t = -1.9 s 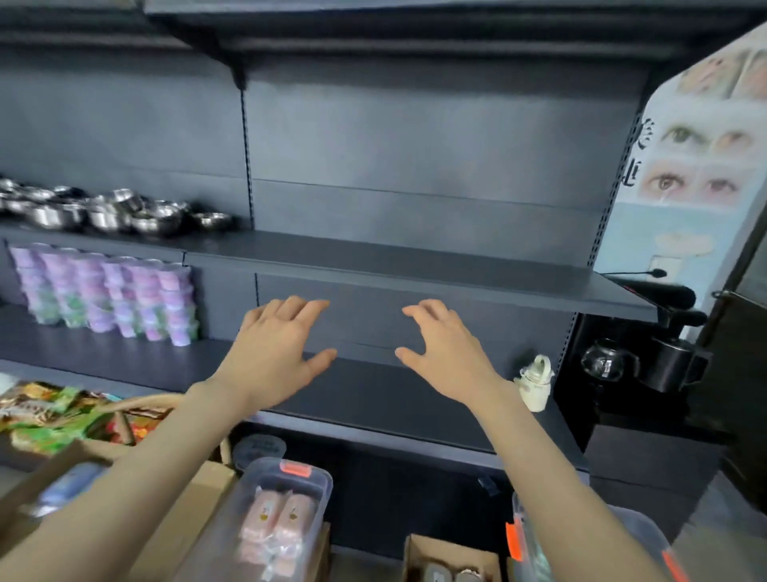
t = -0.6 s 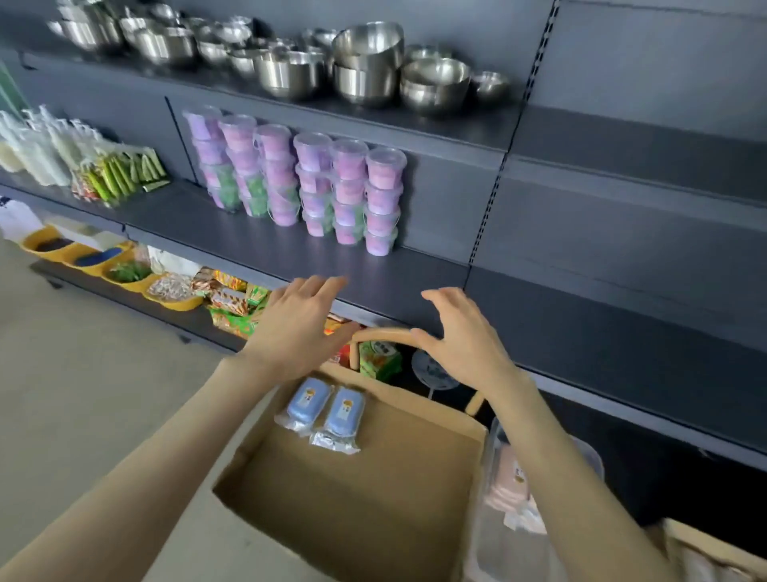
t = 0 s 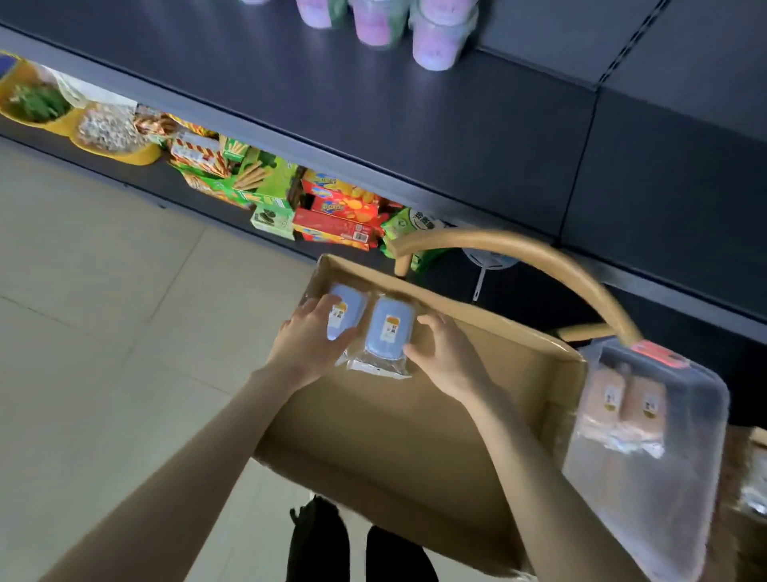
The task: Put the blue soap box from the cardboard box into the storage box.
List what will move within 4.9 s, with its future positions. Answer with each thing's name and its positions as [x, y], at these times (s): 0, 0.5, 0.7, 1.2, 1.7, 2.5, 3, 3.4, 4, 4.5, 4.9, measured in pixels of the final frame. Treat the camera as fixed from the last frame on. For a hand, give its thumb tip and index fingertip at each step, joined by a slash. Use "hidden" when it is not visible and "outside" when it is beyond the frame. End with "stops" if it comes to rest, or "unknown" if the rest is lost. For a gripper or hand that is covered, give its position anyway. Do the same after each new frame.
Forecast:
blue soap box: [343, 312] [343, 312] [344, 315] [352, 341] [388, 350] hidden hidden hidden outside outside outside
blue soap box: [389, 328] [389, 328] [390, 325] [391, 351] [458, 381] hidden hidden hidden hidden outside outside
left hand: [351, 325]/[338, 297] [345, 324]/[323, 304] [346, 323]/[319, 307] [358, 340]/[332, 338] [390, 351]/[372, 341] unknown
right hand: [404, 341]/[418, 313] [376, 334]/[417, 326] [376, 333]/[415, 332] [381, 356]/[405, 364] [448, 379]/[470, 385] unknown

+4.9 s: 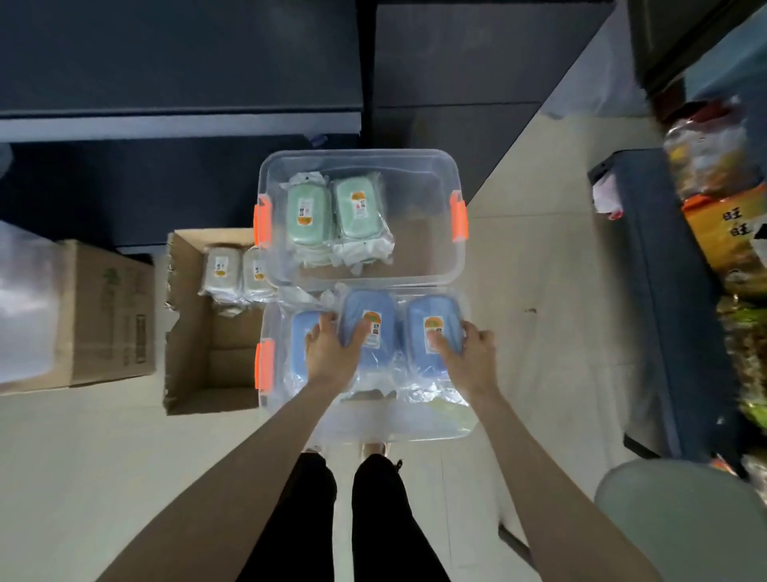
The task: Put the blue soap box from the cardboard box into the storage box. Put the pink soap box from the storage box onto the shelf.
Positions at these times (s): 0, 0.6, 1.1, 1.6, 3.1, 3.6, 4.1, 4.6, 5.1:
blue soap box: [369, 326] [377, 326] [375, 329] [367, 359] hidden hidden hidden hidden hidden
blue soap box: [433, 332] [427, 336] [428, 335] [430, 377] hidden hidden hidden hidden hidden
left hand: [366, 318]/[336, 316] [374, 321]/[352, 319] [370, 329]/[347, 321] [300, 311]/[281, 261] unknown
right hand: [431, 332]/[456, 324] [422, 333]/[446, 325] [426, 341]/[447, 321] [388, 287]/[399, 242] unknown

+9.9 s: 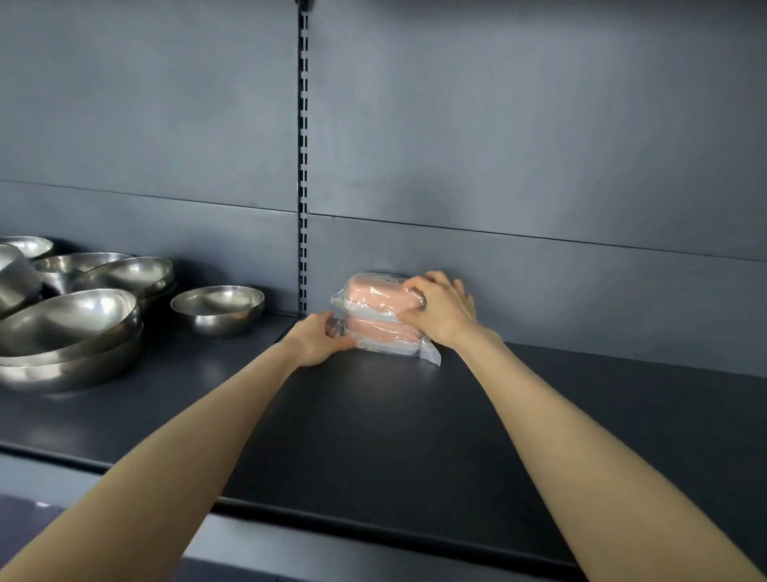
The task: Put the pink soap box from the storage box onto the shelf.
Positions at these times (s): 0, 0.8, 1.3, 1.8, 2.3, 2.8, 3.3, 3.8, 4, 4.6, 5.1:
pink soap box: outside outside outside outside outside outside outside hidden hidden hidden [363, 368]
pink soap box: outside outside outside outside outside outside outside hidden hidden hidden [573, 454]
left hand: [358, 342]/[339, 325] [428, 570]/[409, 376] outside outside outside outside outside unknown
right hand: [400, 311]/[402, 283] [578, 558]/[581, 405] outside outside outside outside outside unknown

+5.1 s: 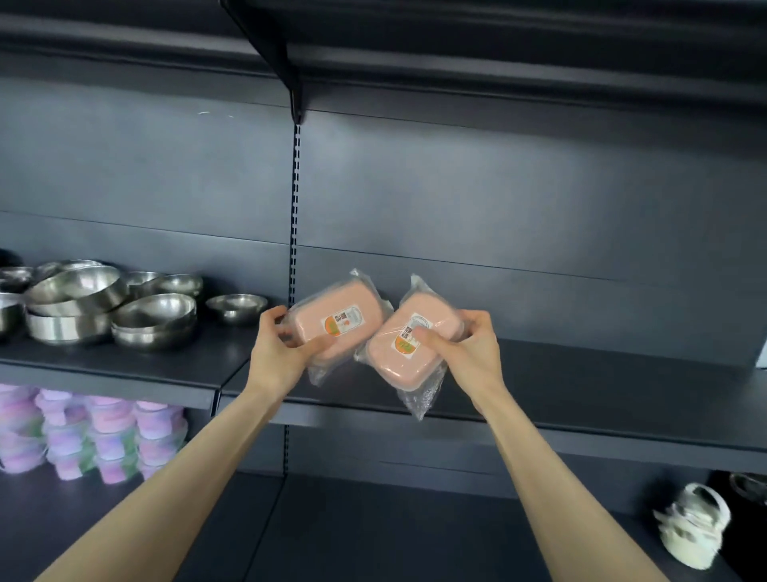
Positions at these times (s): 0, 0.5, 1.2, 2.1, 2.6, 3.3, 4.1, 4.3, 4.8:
pink soap box: [337, 320] [352, 277] [346, 269] [355, 284] stops
pink soap box: [415, 340] [408, 278] [384, 256] [361, 262] [353, 261] stops
left hand: [332, 337]/[289, 307] [344, 282]/[318, 265] [340, 290]/[325, 258] [346, 288]/[332, 278] [340, 291]/[326, 283] [341, 293]/[326, 276] [339, 298]/[322, 275] [338, 299]/[320, 275] [324, 277]/[305, 251]
right hand: [412, 333]/[448, 317] [408, 271]/[437, 252] [382, 264]/[402, 250] [369, 273]/[374, 251] [362, 271]/[366, 253] [361, 278]/[368, 254] [365, 281]/[369, 253] [364, 280]/[369, 252] [369, 270]/[376, 237]

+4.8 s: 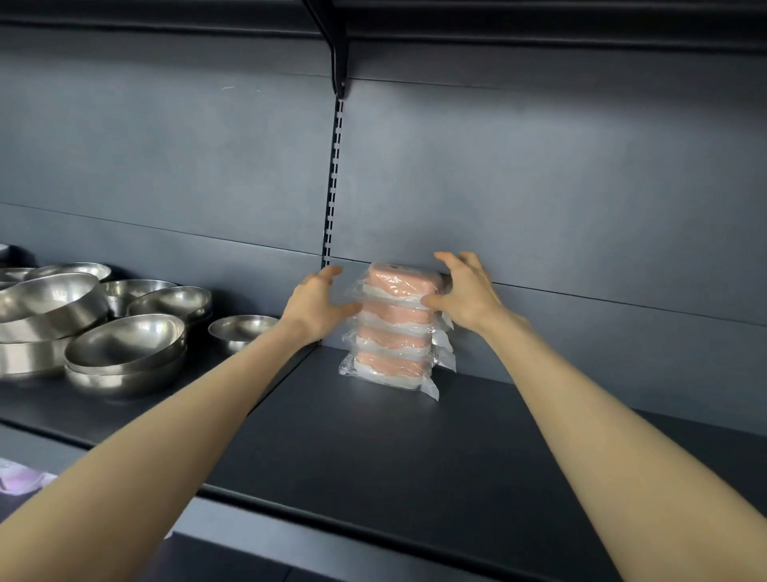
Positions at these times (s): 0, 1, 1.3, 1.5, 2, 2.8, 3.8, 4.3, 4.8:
pink soap box: hidden outside outside outside outside outside hidden hidden [349, 484]
pink soap box: hidden outside outside outside outside outside hidden hidden [522, 529]
left hand: [360, 305]/[337, 266] outside outside outside outside outside unknown
right hand: [424, 298]/[437, 251] outside outside outside outside outside unknown

